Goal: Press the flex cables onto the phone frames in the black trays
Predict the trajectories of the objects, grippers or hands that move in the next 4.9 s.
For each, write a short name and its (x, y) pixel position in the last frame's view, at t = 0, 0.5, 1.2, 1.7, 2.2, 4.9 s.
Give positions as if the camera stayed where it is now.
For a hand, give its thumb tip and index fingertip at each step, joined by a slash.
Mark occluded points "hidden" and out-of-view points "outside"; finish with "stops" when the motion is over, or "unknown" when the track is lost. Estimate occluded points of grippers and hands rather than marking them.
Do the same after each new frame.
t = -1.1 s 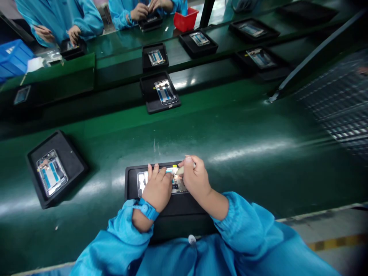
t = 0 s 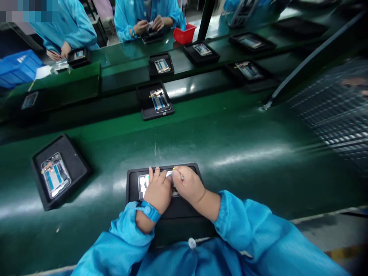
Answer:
black tray: (165, 193) (165, 193) (165, 193) (165, 193) (165, 193) (46, 171)
phone frame with blue strips: (163, 185) (163, 185) (163, 185) (163, 185) (163, 185) (46, 158)
left hand: (168, 181)/(171, 175) (169, 180)/(172, 175) (170, 179)/(171, 175) (168, 180)/(171, 176) (169, 180)/(171, 177) (47, 199)/(64, 196)
right hand: (174, 167)/(170, 171) (179, 163)/(175, 167) (184, 158)/(181, 165) (174, 165)/(172, 169) (175, 166)/(174, 173) unknown

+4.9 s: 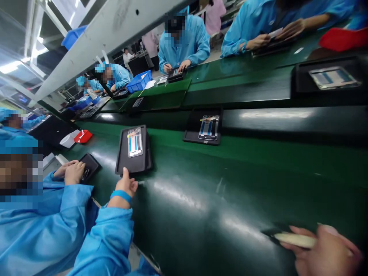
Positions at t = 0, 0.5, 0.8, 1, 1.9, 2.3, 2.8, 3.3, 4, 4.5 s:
cream pen-shaped pressing tool: hidden hidden hidden (276, 238) outside outside outside outside outside outside
black tray: (204, 126) (205, 124) (205, 120) (211, 124) (214, 220) stops
phone frame with blue strips: (209, 127) (210, 124) (208, 121) (218, 123) (231, 244) (228, 242) stops
left hand: (126, 168)/(133, 172) (188, 135)/(188, 141) (186, 126)/(189, 129) (195, 134)/(197, 134) (201, 223)/(198, 211) outside outside (243, 270)/(245, 272) stops

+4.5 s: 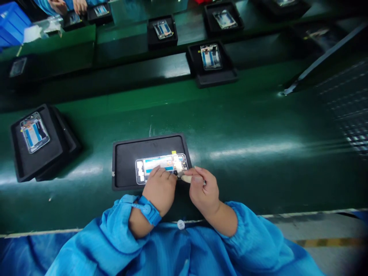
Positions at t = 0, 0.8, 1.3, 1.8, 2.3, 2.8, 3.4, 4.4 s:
cream pen-shaped pressing tool: (189, 179) (186, 181) (190, 175) (189, 177) (189, 177) (187, 178) (194, 171) (192, 169)
left hand: (173, 179)/(175, 180) (172, 179)/(173, 178) (175, 177)/(174, 180) (174, 177)/(175, 179) (175, 177)/(175, 180) (172, 179)/(174, 179) (175, 178)/(174, 178) (167, 165)/(167, 165)
right hand: (194, 176)/(193, 168) (180, 173)/(175, 175) (197, 167)/(193, 165) (194, 172)/(190, 171) (194, 171)/(189, 170) (183, 170)/(178, 173) (204, 160)/(200, 160) (198, 155)/(191, 160)

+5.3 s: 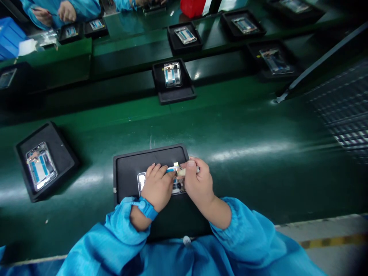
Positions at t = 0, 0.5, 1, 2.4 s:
right hand: (190, 162)/(187, 159) (188, 164)/(186, 160) (185, 163)/(183, 160) (195, 156)/(189, 161)

